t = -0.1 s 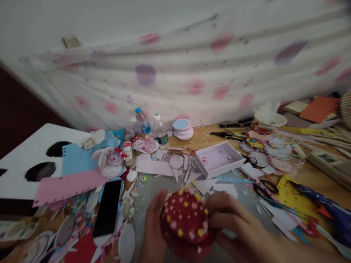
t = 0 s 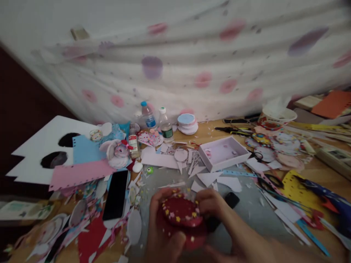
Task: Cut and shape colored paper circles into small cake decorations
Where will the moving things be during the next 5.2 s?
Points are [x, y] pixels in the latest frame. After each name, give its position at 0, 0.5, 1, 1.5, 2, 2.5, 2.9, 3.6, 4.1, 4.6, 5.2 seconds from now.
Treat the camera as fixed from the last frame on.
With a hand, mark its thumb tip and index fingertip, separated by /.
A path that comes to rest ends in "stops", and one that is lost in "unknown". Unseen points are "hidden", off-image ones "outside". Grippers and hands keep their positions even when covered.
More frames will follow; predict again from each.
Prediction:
red polka-dot paper disc: [182, 229] outside [158, 242] [156, 224] [151, 222] [151, 222] [151, 222] [153, 224] [159, 244] [169, 249] [157, 223]
red paper disc with yellow and pink stars: [182, 211] [185, 245] [201, 232] [196, 221] [194, 217] [155, 196] [84, 137] [84, 145] stops
black utility knife: [225, 207] [225, 207] [225, 207] [225, 207] [225, 207] [225, 207] [225, 207] [225, 207] [225, 207] [225, 207] [210, 217]
left hand: [184, 226]/[166, 190] outside/[177, 225] [161, 229]/[163, 203] [168, 214]/[167, 199] [186, 238]/[187, 225] [150, 207]/[149, 196] [72, 143]/[83, 149] [149, 233]/[136, 211] [158, 225]/[168, 212] [170, 222]/[178, 215] [153, 212]/[156, 204]
right hand: [208, 246]/[198, 212] outside/[171, 233] [203, 228]/[186, 217] [195, 204]/[180, 228] [190, 203]/[180, 222] outside/[174, 217] [189, 244]/[179, 238] [167, 216]/[169, 221] [173, 234]/[178, 239] [180, 235]/[182, 252] [222, 224]/[214, 211]

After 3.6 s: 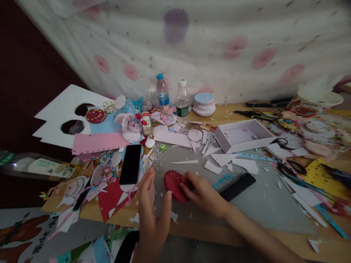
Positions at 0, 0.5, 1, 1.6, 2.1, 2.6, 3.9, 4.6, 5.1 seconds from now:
red polka-dot paper disc: [175, 185] [190, 197] [202, 202] [179, 185] [180, 181] [179, 176] [181, 176] [179, 176] [179, 179]
black utility knife: [236, 188] [236, 188] [236, 188] [224, 189] [209, 213] [203, 214] [208, 215] [203, 215] [204, 210]
left hand: [168, 194]/[155, 174] [177, 188]/[186, 179] [189, 186]/[196, 182] [169, 179]/[171, 173] [172, 190]/[172, 178] [172, 190]/[173, 178] [169, 184]/[171, 176] [169, 186]/[171, 176] [168, 179]/[171, 173]
right hand: [182, 184]/[183, 188] [189, 198]/[194, 203] [196, 199]/[198, 213] [235, 196]/[228, 185] [219, 231]/[204, 201] [215, 236]/[200, 204] [213, 231]/[197, 203] [209, 230]/[192, 202] [208, 221]/[193, 197]

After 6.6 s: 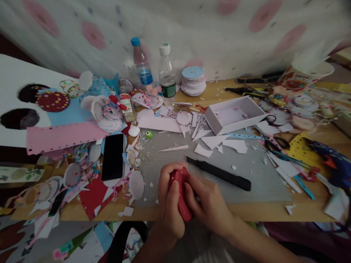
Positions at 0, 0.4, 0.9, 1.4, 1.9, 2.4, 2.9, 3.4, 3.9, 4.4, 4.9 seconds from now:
red polka-dot paper disc: [182, 193] [187, 195] [169, 180] [169, 180] [168, 180] [169, 179] [168, 178] [162, 178] [184, 192] [189, 184] [186, 177]
black utility knife: [220, 174] [220, 174] [211, 172] [205, 205] [203, 209] [195, 205] [194, 196] [212, 177] [232, 175] stops
left hand: [175, 180]/[183, 170] [179, 178]/[189, 171] [155, 165]/[164, 162] [160, 176]/[166, 169] [158, 178]/[164, 168] [164, 182]/[164, 168] [158, 179]/[162, 167] [144, 170]/[153, 165] [174, 163]/[185, 166] [192, 192]/[192, 171] [188, 181]/[181, 164]
right hand: [184, 185]/[185, 195] [191, 186]/[195, 199] [209, 178]/[211, 164] [204, 210]/[197, 206] [201, 214]/[193, 209] [199, 215]/[188, 195] [197, 204]/[186, 184] [218, 183]/[208, 168] [195, 195]/[187, 189] [199, 193]/[200, 191] [198, 187]/[193, 181]

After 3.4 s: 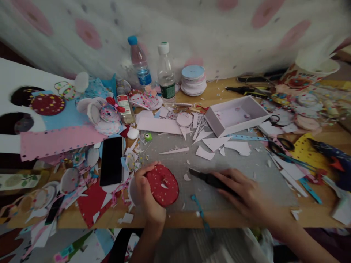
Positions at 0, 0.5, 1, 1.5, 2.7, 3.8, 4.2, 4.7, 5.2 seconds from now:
red polka-dot paper disc: [163, 185] [187, 201] [191, 190] [188, 184] [194, 190] [194, 184] [188, 181] [194, 192] [192, 188]
black utility knife: [216, 182] [237, 182] stops
left hand: [144, 177]/[153, 170] [175, 169]/[186, 171] [195, 200]/[194, 177] [190, 189]/[183, 170] [195, 199]/[194, 175] [194, 195]/[186, 175] [190, 195]/[182, 171] [190, 207]/[193, 178] [192, 203]/[193, 176]
right hand: [221, 188]/[210, 173] [198, 204]/[189, 198] [202, 200]/[203, 199] [201, 195]/[196, 190] [205, 204]/[208, 205] [202, 203]/[209, 204] [200, 198]/[193, 190] [203, 207]/[203, 200] [197, 204]/[198, 209]

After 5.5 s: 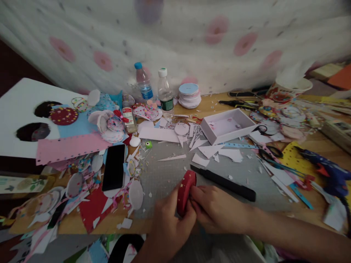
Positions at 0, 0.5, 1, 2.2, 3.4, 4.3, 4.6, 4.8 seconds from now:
red polka-dot paper disc: [186, 191] [183, 189] [187, 197] [168, 189] [180, 187] [180, 187] [188, 197] [189, 199]
left hand: [187, 203]/[189, 182] [183, 200]/[185, 185] [188, 212]/[190, 212] [168, 185]/[174, 182] [181, 198]/[189, 196] [178, 199]/[188, 201] [184, 189]/[190, 196] [185, 186]/[191, 192]
right hand: [191, 204]/[192, 209] [189, 204]/[190, 206] [194, 211]/[195, 215] [208, 185]/[208, 193] [185, 202]/[191, 199] [194, 195]/[191, 204] [201, 193]/[188, 195] [198, 192]/[190, 197]

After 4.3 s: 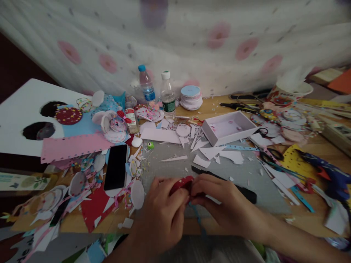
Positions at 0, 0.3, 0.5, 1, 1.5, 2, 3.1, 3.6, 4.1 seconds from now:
red polka-dot paper disc: [182, 186] [189, 196] [190, 198] [192, 201] [191, 205] [171, 193] [58, 112] [65, 122] hidden
left hand: [180, 198]/[190, 200] [186, 189]/[192, 196] [187, 185]/[192, 192] [188, 191]/[188, 200] [191, 196]/[190, 204] [163, 183]/[161, 196] [41, 99]/[37, 98] [50, 113]/[51, 113] unknown
right hand: [196, 195]/[193, 203] [202, 193]/[190, 194] [199, 192]/[192, 196] [199, 201]/[191, 203] [198, 203]/[195, 203] [220, 181]/[222, 181] unknown

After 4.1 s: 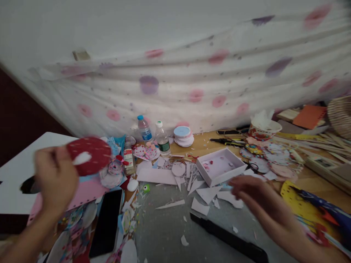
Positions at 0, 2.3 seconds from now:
right hand: [240, 198]/[232, 186] [247, 120]/[248, 125]

